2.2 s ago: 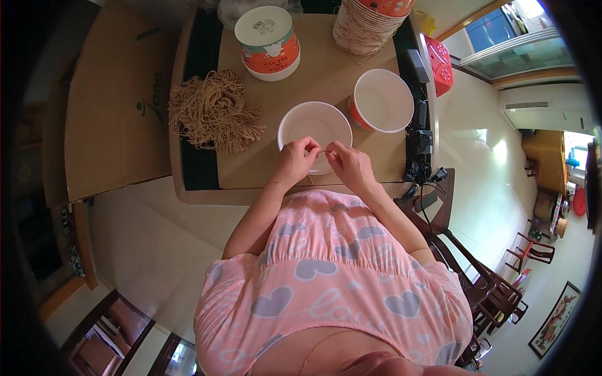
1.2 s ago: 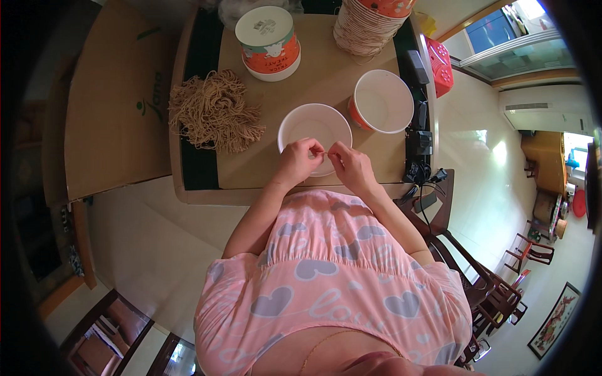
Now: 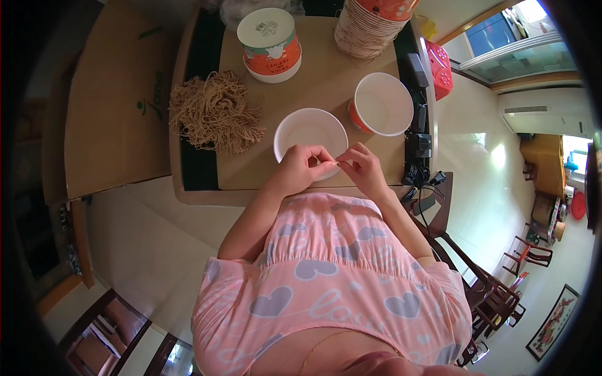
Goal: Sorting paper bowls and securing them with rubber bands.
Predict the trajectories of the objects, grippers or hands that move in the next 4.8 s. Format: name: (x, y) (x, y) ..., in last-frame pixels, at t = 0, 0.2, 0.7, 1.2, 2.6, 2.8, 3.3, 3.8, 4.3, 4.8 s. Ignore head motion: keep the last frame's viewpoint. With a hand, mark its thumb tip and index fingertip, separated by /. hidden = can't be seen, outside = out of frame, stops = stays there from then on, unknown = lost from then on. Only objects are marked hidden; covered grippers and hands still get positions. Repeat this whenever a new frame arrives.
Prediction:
orange paper bowl with white interior: (310, 141) (307, 140) (302, 140) (325, 133) (315, 124) (311, 121) (300, 123) (306, 122) stops
tan twine string: (337, 163) (340, 165) (320, 152) (299, 116) (329, 172) (317, 148) (318, 140) (321, 138) (326, 141) (333, 141)
left hand: (332, 164)/(329, 164) (335, 172)/(334, 173) (307, 152)/(309, 154) (278, 136)/(281, 138) (326, 159)/(331, 151) (318, 136)/(317, 132) (320, 142)/(320, 136) (321, 139)/(321, 131) (324, 143)/(329, 134) (327, 145)/(334, 136)
right hand: (341, 165)/(341, 161) (341, 167)/(339, 163) (340, 164)/(335, 156) (326, 97)/(321, 94) (355, 207)/(352, 196) (345, 176)/(342, 172) (328, 140)/(328, 135) (330, 146)/(332, 140) (335, 140)/(340, 135) (338, 142)/(342, 139)

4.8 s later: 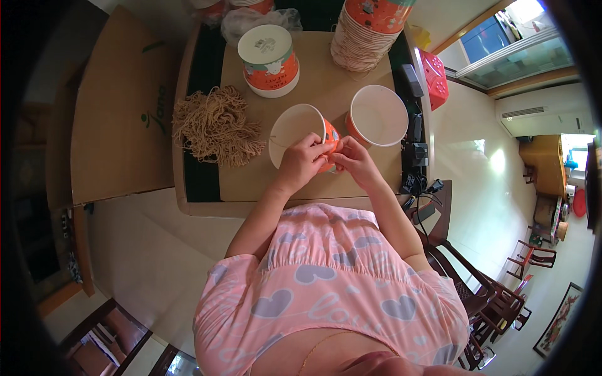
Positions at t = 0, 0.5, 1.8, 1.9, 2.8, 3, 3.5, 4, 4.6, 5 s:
tan twine string: (329, 153) (330, 152) (331, 149) (332, 148) (328, 144) (327, 146) (328, 148) (329, 146) (329, 140) (327, 141)
left hand: (324, 157)/(330, 148) (324, 156)/(326, 152) (325, 150)/(322, 152) (325, 148)/(319, 154) (325, 144)/(320, 146) (324, 145)/(319, 146) (323, 149)/(321, 148) (325, 147)/(321, 147) (319, 148)/(320, 128) (321, 151)/(321, 133)
right hand: (334, 154)/(338, 151) (333, 156)/(336, 153) (337, 148)/(333, 151) (337, 149)/(334, 152) (331, 150)/(332, 146) (330, 150)/(332, 149) (331, 151)/(330, 151) (332, 151)/(333, 149) (333, 142)/(335, 140) (332, 139)/(334, 137)

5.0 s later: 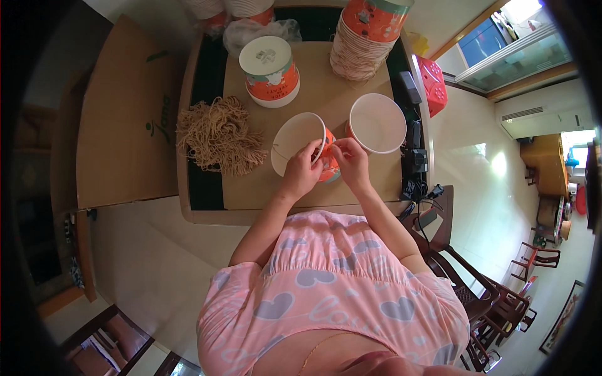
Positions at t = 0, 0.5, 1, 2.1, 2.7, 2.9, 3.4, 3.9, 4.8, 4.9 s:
orange paper bowl with white interior: (305, 146) (305, 148) (305, 147) (305, 145) (304, 143) (304, 143) (305, 144) (309, 147) (312, 158) (311, 157)
tan twine string: (327, 149) (332, 156) (331, 157) (282, 153) (281, 149) (281, 149) (281, 150) (286, 151) (328, 164) (329, 164)
left hand: (322, 160)/(321, 142) (326, 163)/(330, 156) (326, 161)/(327, 156) (322, 159)/(323, 145) unknown
right hand: (332, 148)/(334, 146) (331, 158)/(329, 161) (333, 160)/(336, 159) (332, 151)/(336, 148) (333, 153)/(336, 150) (332, 153)/(336, 150) (333, 154)/(336, 151) (339, 166)/(342, 164) (336, 165)/(337, 161) (334, 166)/(336, 162)

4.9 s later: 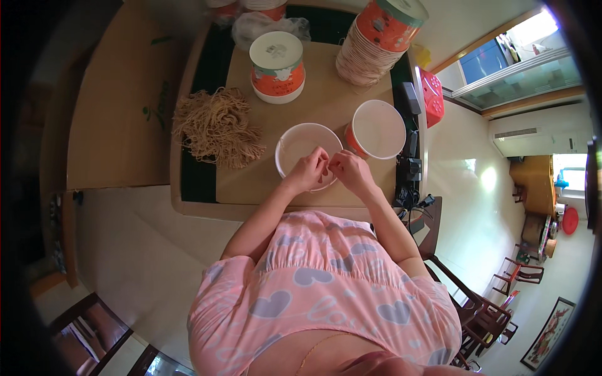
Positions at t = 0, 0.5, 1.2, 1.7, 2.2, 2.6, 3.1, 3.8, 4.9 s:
orange paper bowl with white interior: (309, 156) (309, 155) (310, 155) (308, 153) (305, 154) (300, 152) stops
right hand: (333, 167)/(334, 164) (334, 165)/(334, 162) (333, 159)/(332, 159) (333, 155)/(331, 153) (331, 157)/(334, 158) (330, 157)/(333, 159) (329, 156)/(332, 158) (331, 161)/(327, 152) (327, 157)/(329, 154)

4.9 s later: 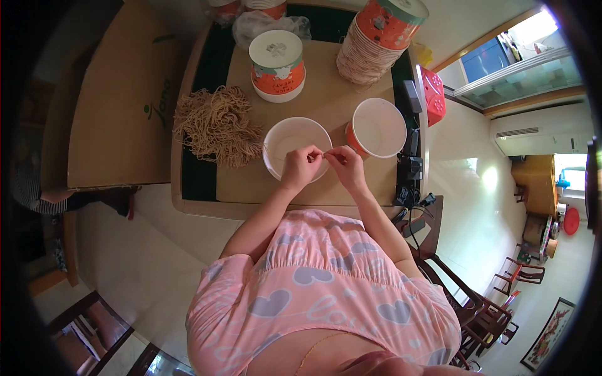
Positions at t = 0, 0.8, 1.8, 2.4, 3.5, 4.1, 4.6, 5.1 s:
orange paper bowl with white interior: (297, 150) (298, 151) (311, 155) stops
tan twine string: (323, 154) (320, 158) (326, 171) (326, 169) (326, 171) (324, 168) stops
left hand: (320, 155)/(320, 154) (313, 159)/(312, 158) (322, 170)/(321, 170) (323, 170)/(321, 169) (322, 169)/(321, 166) (321, 166)/(320, 167) stops
right hand: (328, 156)/(329, 153) (327, 162)/(328, 155) (332, 174)/(333, 172) (331, 172)/(332, 171) (331, 174)/(334, 170) (330, 173)/(330, 170) (327, 172)/(331, 160) (327, 171)/(329, 168)

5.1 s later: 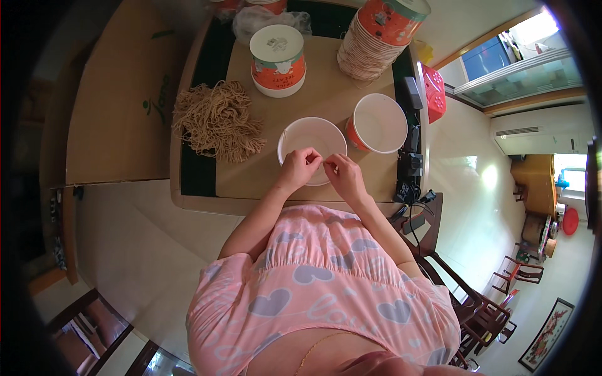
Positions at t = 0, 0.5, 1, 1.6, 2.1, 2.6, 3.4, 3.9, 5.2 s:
orange paper bowl with white interior: (312, 150) (313, 150) (314, 150) (313, 151) (314, 150) (315, 149) (301, 160) (309, 174) outside
tan twine string: (323, 162) (323, 161) (320, 160) (319, 164) (320, 163) (327, 160) (336, 163) (293, 140) hidden
left hand: (319, 159)/(318, 159) (318, 158)/(316, 158) (318, 157)/(316, 159) (316, 157)/(313, 157) (317, 155)/(314, 156) (321, 158)/(317, 158) (331, 164)/(331, 166) (282, 138)/(282, 140) outside
right hand: (327, 166)/(329, 163) (327, 165)/(330, 162) (325, 165)/(327, 162) (325, 167)/(328, 165) (327, 166)/(328, 163) (331, 163)/(332, 159) (340, 163)/(343, 160) (340, 152)/(337, 153) outside

